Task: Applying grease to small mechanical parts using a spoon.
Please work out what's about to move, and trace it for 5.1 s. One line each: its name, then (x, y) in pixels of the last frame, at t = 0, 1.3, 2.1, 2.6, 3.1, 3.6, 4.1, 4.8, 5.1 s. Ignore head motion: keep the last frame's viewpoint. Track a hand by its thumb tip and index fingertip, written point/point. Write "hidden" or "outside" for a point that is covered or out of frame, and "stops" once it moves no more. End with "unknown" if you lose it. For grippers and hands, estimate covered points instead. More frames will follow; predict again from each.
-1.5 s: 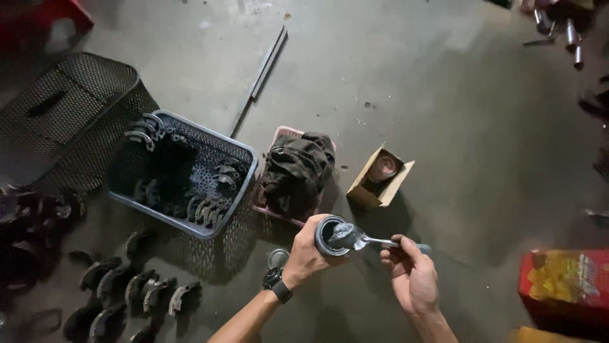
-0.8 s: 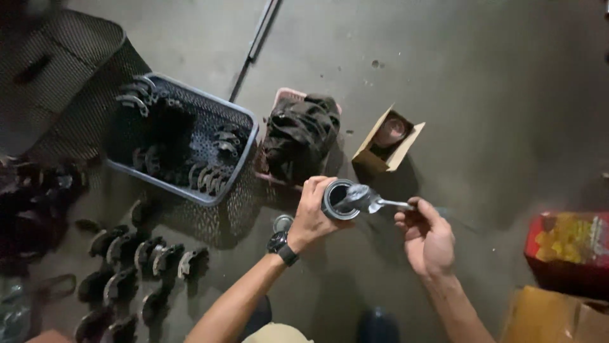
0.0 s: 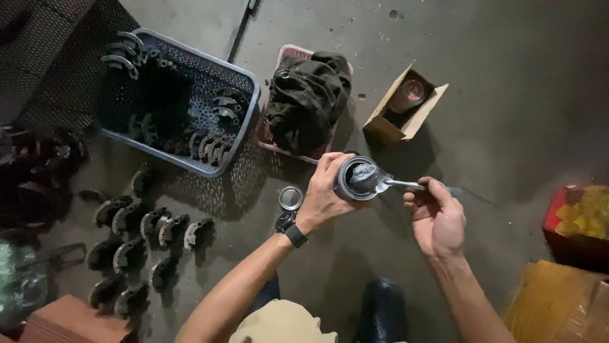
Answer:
open grease can: (358, 178) (374, 208) (350, 187) (342, 211) (338, 206) stops
metal spoon: (402, 184) (408, 185) (402, 192) (401, 193) (417, 185) (392, 160) (360, 148) (349, 141) (350, 141)
left hand: (369, 201)/(353, 156) (377, 237)/(371, 182) (358, 209)/(347, 167) (341, 227)/(342, 194) (340, 219)/(335, 182) (383, 172)/(390, 157) (361, 158)/(359, 153) (351, 149)/(350, 145) (353, 149)/(350, 144)
right hand: (439, 183)/(425, 184) (446, 187)/(433, 187) (440, 193)/(428, 194) (439, 196)/(426, 196) (450, 185)/(435, 183) (392, 164)/(395, 159) (385, 168)/(390, 160) (354, 177)/(356, 174) (362, 179)/(361, 172)

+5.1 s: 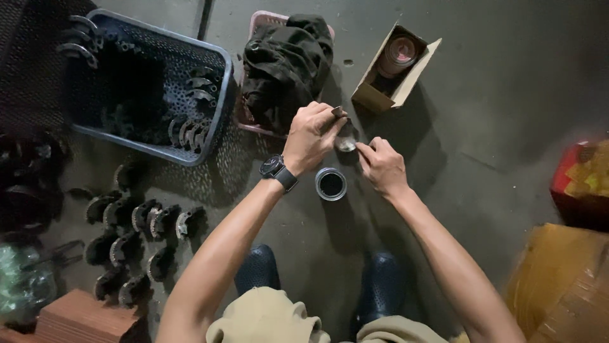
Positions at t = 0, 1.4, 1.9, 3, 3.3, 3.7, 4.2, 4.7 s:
metal spoon: (339, 113) (353, 130) stops
flat metal spatula strip: (354, 145) (365, 150) (368, 148) (364, 145) stops
left hand: (343, 122)/(340, 117) (351, 132)/(353, 126) (350, 133)/(354, 128) (349, 136)/(353, 128) stops
right hand: (359, 153)/(357, 145) (364, 165)/(362, 153) (365, 159)/(363, 149) (359, 156)/(358, 146) stops

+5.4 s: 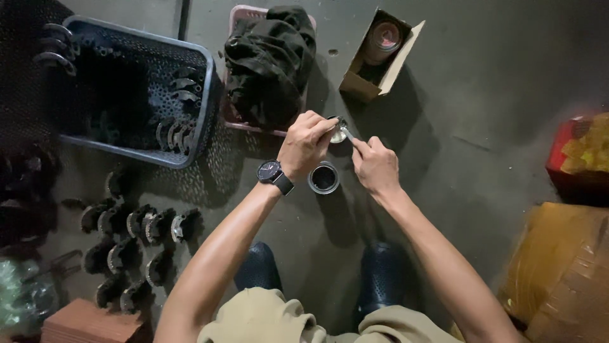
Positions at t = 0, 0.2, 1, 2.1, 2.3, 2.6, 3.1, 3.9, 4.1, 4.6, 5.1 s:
open grease can: (324, 178) (324, 178) (324, 178) (324, 178) (324, 178) (324, 178) (324, 178) (324, 178) (324, 178) (324, 178) (318, 166)
metal spoon: (337, 121) (335, 122) (328, 123) (318, 118) (314, 114) (320, 117) (346, 129) (338, 124) (339, 125) (394, 135) (401, 178)
flat metal spatula strip: (350, 136) (346, 138) (349, 135) (356, 142) (349, 142) (345, 137) (350, 139) (346, 139) (351, 149) stops
left hand: (331, 134)/(336, 122) (330, 134)/(336, 123) (327, 132)/(328, 121) (319, 124)/(321, 116) (313, 116)/(313, 110) (317, 120)/(317, 111) (342, 139)/(345, 133) (335, 128)/(334, 122) (340, 135)/(341, 127) (326, 197)/(312, 154) (324, 184)/(307, 143)
right hand: (352, 150)/(352, 143) (350, 148)/(350, 141) (357, 150)/(356, 141) (358, 148)/(356, 138) (353, 152)/(351, 144) (354, 153)/(353, 142) (355, 139)/(351, 118) (352, 152)/(353, 141) (349, 142)/(357, 115) (415, 126)/(402, 128) (440, 172)/(423, 173)

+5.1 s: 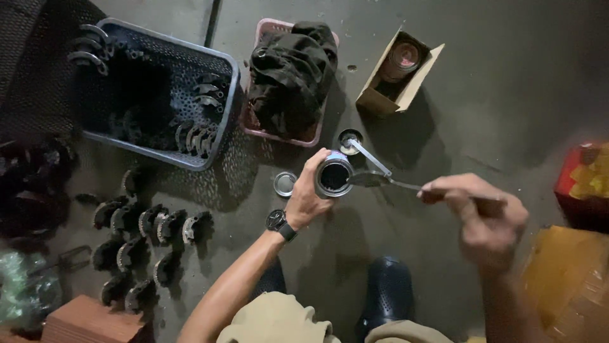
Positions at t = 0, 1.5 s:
metal spoon: (417, 188) (369, 188)
right hand: (454, 183)/(439, 183) (395, 186)/(382, 184)

